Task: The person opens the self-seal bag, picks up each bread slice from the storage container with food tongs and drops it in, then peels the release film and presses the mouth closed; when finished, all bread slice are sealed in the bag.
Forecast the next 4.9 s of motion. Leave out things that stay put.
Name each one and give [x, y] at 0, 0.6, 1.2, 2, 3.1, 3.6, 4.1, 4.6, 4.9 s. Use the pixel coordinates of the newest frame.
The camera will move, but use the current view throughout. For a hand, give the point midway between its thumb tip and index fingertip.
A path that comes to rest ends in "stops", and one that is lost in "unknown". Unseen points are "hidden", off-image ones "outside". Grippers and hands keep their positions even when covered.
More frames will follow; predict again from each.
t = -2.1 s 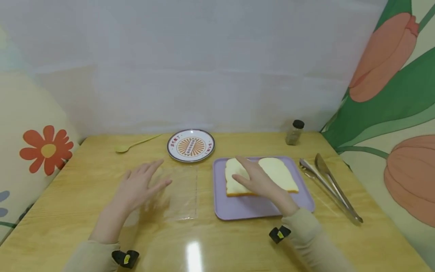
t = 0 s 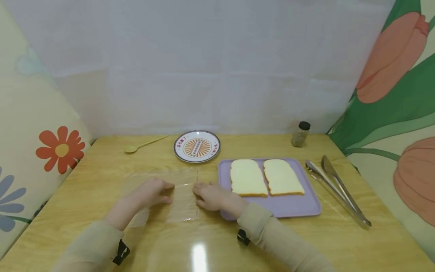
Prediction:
clear self-seal plastic bag: [164, 196] [161, 195] [159, 197] [158, 196] [158, 197] [157, 196] stops
left hand: [160, 196] [160, 199] [160, 197] [162, 193] stops

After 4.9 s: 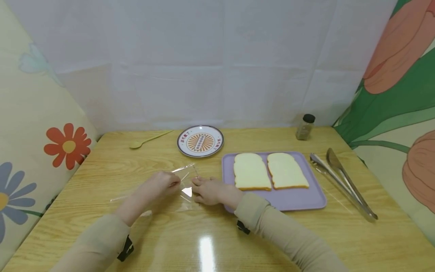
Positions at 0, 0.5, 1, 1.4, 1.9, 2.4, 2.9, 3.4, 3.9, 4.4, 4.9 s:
left hand: [166, 185] [164, 173] [163, 170] [165, 179] [163, 176] [155, 186] [159, 174] [161, 182] [149, 192] [145, 196] [141, 191]
right hand: [178, 192] [178, 191] [180, 190] [171, 182] [172, 187] [168, 191] stops

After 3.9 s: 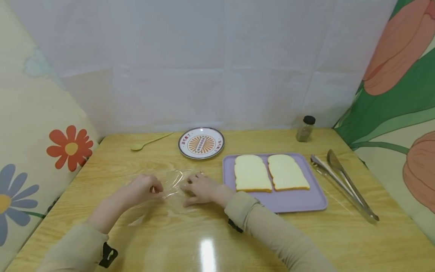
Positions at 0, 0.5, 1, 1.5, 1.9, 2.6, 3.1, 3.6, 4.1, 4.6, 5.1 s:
left hand: [150, 194] [146, 198] [142, 193] [150, 197] [145, 187] [146, 184] [147, 189] [145, 189] [146, 186] [165, 180] [165, 180]

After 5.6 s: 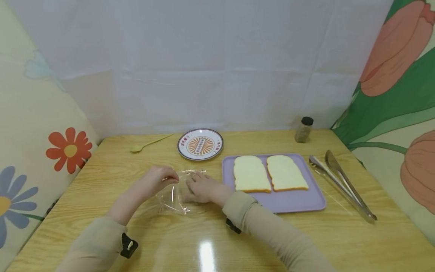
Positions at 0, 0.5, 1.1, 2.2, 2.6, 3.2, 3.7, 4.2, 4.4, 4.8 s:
clear self-seal plastic bag: [167, 193] [167, 191] [169, 189] [167, 188] [167, 189] [171, 186] [173, 185] [173, 183] [173, 186] [173, 187]
metal food tongs: [343, 185] [343, 185] [343, 185] [344, 181] [344, 181] [337, 188] [332, 217] [325, 223] [320, 220] [314, 216]
left hand: [165, 181] [163, 179] [161, 178] [157, 180] [156, 181] [159, 175] [160, 172] [159, 171] [159, 172] [160, 174]
right hand: [171, 187] [181, 187] [249, 172] [334, 186] [331, 188] [319, 193] [316, 220] [310, 228] [305, 225] [298, 220]

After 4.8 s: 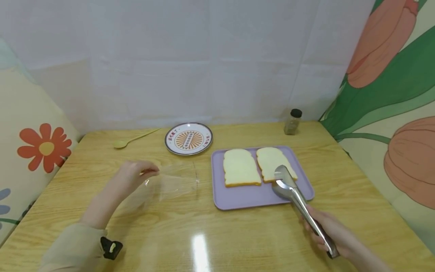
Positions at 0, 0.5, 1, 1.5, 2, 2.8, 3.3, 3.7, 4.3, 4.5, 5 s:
metal food tongs: [303, 208] [297, 195] [295, 190] [297, 191] [297, 190] [260, 190] [244, 192] [241, 193] [238, 195] [234, 193] [226, 189]
white bread slice: [276, 165] [278, 164] [280, 164] [281, 164] [276, 160] [227, 172] [209, 180] [205, 183] [201, 189] [197, 188] [190, 186]
right hand: [287, 213] [280, 198] [279, 191] [280, 193] [281, 193] [250, 197] [235, 198] [232, 198] [228, 198] [225, 196] [217, 191]

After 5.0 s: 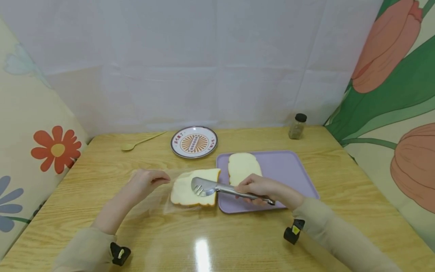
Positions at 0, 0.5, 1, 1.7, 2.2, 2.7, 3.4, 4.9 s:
metal food tongs: [231, 192] [226, 190] [224, 193] [220, 192] [219, 193] [214, 192] [208, 192] [199, 194]
white bread slice: [195, 188] [190, 186] [188, 189] [184, 189] [182, 190] [177, 189] [173, 188] [163, 191]
right hand: [222, 193] [216, 194] [215, 195] [212, 195] [210, 196] [205, 195] [201, 195] [189, 196]

